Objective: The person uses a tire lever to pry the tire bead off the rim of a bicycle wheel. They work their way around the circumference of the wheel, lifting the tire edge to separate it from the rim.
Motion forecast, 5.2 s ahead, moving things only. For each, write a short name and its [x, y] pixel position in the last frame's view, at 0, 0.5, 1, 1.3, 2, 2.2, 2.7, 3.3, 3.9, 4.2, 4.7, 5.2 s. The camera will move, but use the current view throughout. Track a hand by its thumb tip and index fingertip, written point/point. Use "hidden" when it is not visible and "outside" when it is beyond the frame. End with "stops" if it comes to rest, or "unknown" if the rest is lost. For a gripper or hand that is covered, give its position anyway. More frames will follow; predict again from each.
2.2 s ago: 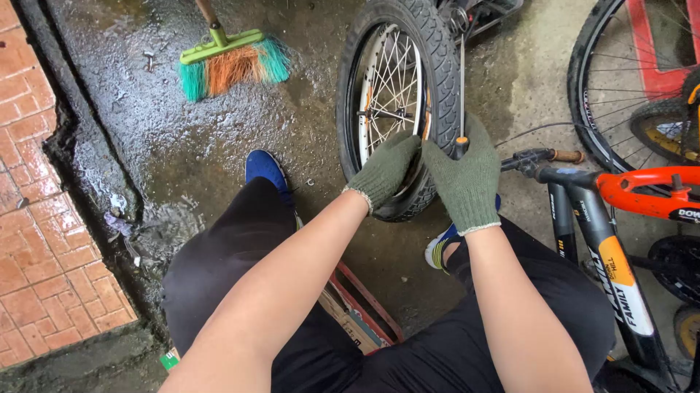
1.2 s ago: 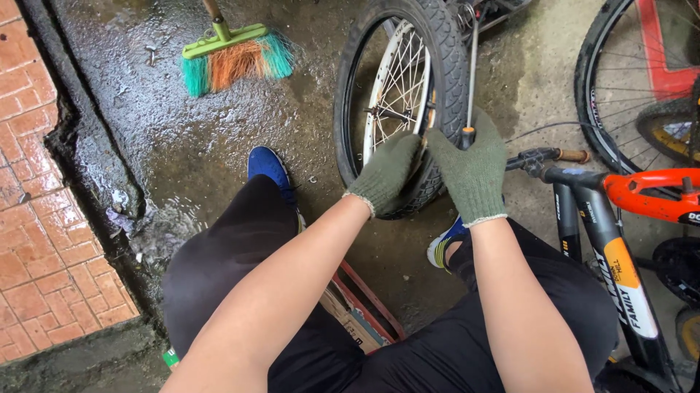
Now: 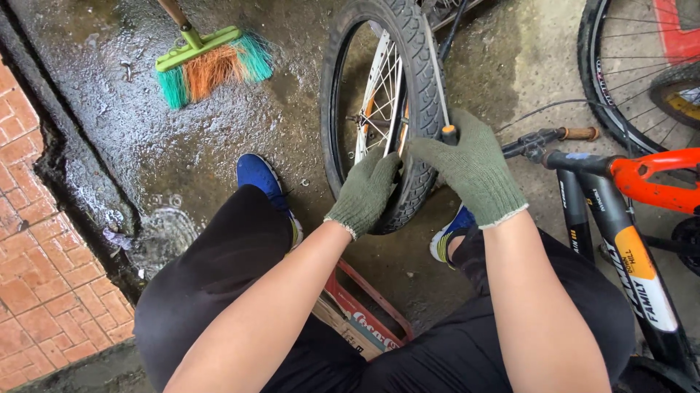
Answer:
black rubber bicycle tire: [385, 111] [387, 114] [388, 118] [370, 108] [324, 105] [320, 96] [368, 98] [464, 58] [424, 39] [423, 44] [416, 37] [412, 47]
white spoked wheel rim: [383, 116] [384, 117] [381, 126] [373, 120] [361, 108] [359, 105] [384, 115] [618, 119] [481, 39] [432, 39] [413, 49] [407, 58]
screwdriver with orange-black handle: [442, 98] [451, 97] [444, 98] [396, 97] [359, 97] [344, 102] [387, 102] outside outside outside [379, 27] [500, 76]
left hand: [403, 154]/[402, 154] [402, 164]/[397, 155] [384, 118]/[387, 121] [427, 127]/[369, 90] [370, 126]/[334, 103] [370, 115]/[335, 97] [398, 125]/[348, 33] [422, 81]/outside [370, 28]/outside [358, 36]/[348, 19] [350, 35]/[324, 21] [347, 34]/[333, 40]
right hand: [407, 143]/[431, 127] [405, 135]/[441, 116] [404, 134]/[415, 132] [373, 138]/[358, 139] [329, 118]/[338, 108] [313, 139]/[339, 99] [366, 139]/[370, 106] [634, 117]/[633, 95] [411, 66]/[431, 49] [360, 52]/[387, 43] [392, 48]/[373, 52] [462, 80]/[496, 79]

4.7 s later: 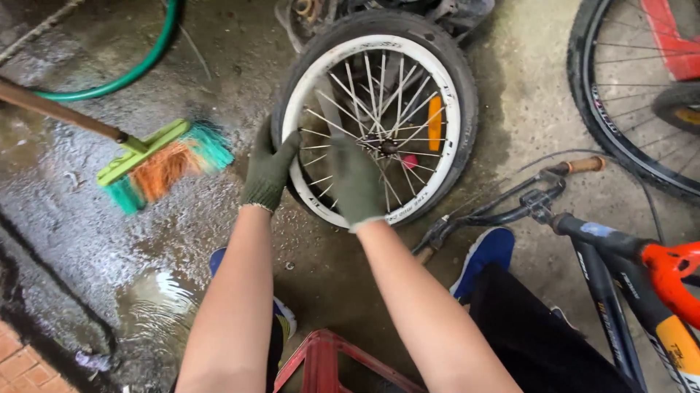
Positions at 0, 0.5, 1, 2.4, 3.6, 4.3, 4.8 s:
black rubber bicycle tire: [375, 120] [373, 121] [372, 121] [298, 189] stops
white spoked wheel rim: [374, 133] [370, 134] [365, 131] [290, 203] [303, 205] [300, 194] [300, 194]
screwdriver with orange-black handle: [330, 118] [478, 134] [492, 124] [357, 172] [355, 155] [355, 150] [350, 147]
left hand: [298, 135]/[268, 117] [296, 129]/[284, 129] [275, 113]/[264, 125] [219, 196]/[194, 183] [233, 196]/[224, 174] [221, 178]/[217, 160] [224, 181]/[218, 161]
right hand: [349, 139]/[329, 144] [437, 145]/[474, 133] [456, 134]/[468, 136] [356, 180]/[358, 176] [354, 177]/[361, 164] [356, 172]/[362, 161] [353, 170]/[358, 157]

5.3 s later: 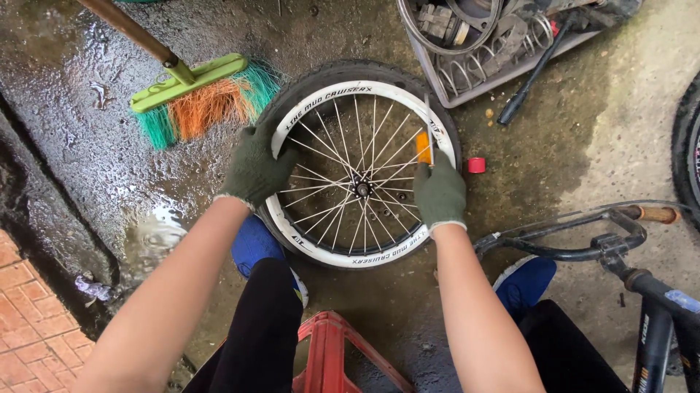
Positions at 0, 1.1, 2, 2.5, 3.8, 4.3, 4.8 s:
black rubber bicycle tire: [357, 166] [352, 168] [352, 168] [356, 167] [435, 232] [426, 192] [422, 171]
white spoked wheel rim: [360, 178] [370, 171] [356, 175] [356, 175] [293, 229] [381, 206] [363, 197]
screwdriver with orange-black handle: [430, 142] [493, 189] [457, 176] [468, 180] [596, 294] [598, 251] [599, 222]
left hand: [297, 147]/[283, 106] [319, 241]/[317, 242] [293, 226]/[273, 174] [293, 173]/[264, 134] [131, 185]/[164, 190] [280, 153]/[296, 172] [293, 151]/[299, 169]
right hand: [422, 164]/[430, 154] [476, 184]/[472, 186] [450, 187]/[449, 188] [446, 185]/[453, 182] [509, 327]/[535, 312] unknown

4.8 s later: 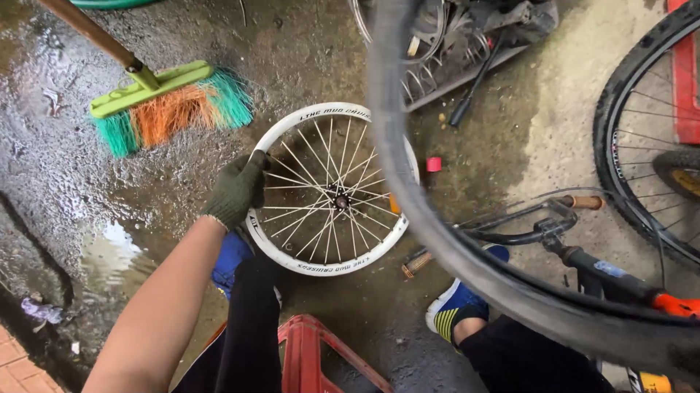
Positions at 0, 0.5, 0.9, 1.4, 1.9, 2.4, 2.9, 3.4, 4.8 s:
black rubber bicycle tire: [386, 162] [384, 154] [337, 175] [331, 185] [327, 184] [327, 180] [318, 163] [318, 156] [319, 163]
white spoked wheel rim: [334, 191] [333, 194] [333, 194] [333, 194] [330, 192] [328, 191] [318, 171] stops
screwdriver with orange-black handle: [536, 202] [537, 187] [439, 251] [431, 231] [436, 215] [433, 214] [435, 183] [430, 184] [372, 90]
left hand: [265, 151]/[271, 169] [217, 135]/[254, 139] [255, 192]/[225, 156] [256, 212]/[224, 170] [256, 214]/[227, 171] [263, 224]/[236, 189] [256, 208]/[229, 186] [251, 167]/[200, 128] [283, 112]/[271, 62]

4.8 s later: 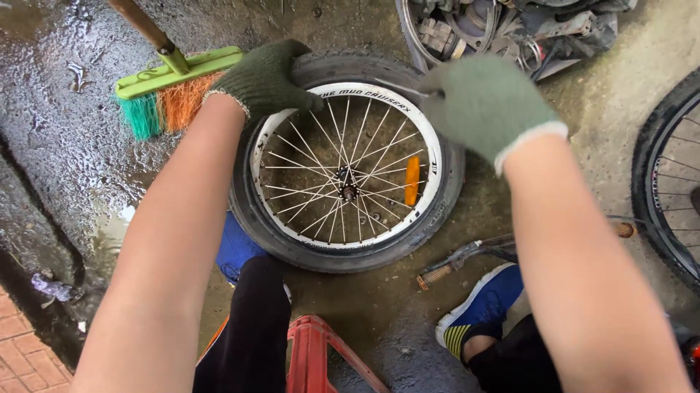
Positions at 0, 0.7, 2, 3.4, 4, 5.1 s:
screwdriver with orange-black handle: [421, 94] [392, 78] [393, 70] [366, 135] [453, 153] [455, 209]
left hand: [317, 106]/[308, 52] [316, 106]/[308, 51] [326, 79]/[308, 48] [329, 101]/[321, 46] [311, 107]/[313, 47] [275, 215]/[223, 188]
right hand: [426, 97]/[422, 93] [407, 73]/[435, 99] [417, 67]/[433, 83] [368, 147]/[367, 130] [444, 168]/[452, 160] [420, 213]/[446, 193]

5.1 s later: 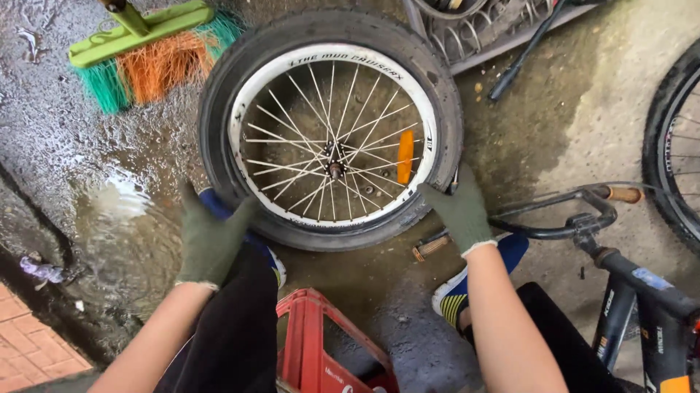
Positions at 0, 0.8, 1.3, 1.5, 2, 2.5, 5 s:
black rubber bicycle tire: [330, 131] [328, 125] [313, 120] [296, 114] [275, 105] [268, 107] [294, 132]
white spoked wheel rim: [332, 140] [330, 132] [316, 126] [301, 121] [287, 112] [281, 113] [296, 145]
screwdriver with orange-black handle: [454, 183] [429, 218] [415, 226] [478, 192] [257, 77] [231, 54] outside
left hand: [259, 196]/[202, 169] [253, 189]/[239, 175] [232, 187]/[218, 170] [223, 178]/[204, 155] [201, 150]/[177, 121] [200, 146]/[174, 121] [203, 179]/[200, 126]
right hand: [416, 189]/[445, 166] [416, 200]/[425, 188] [406, 196]/[422, 187] [459, 186]/[471, 181] [309, 54]/[321, 32] [259, 76]/[260, 66] outside

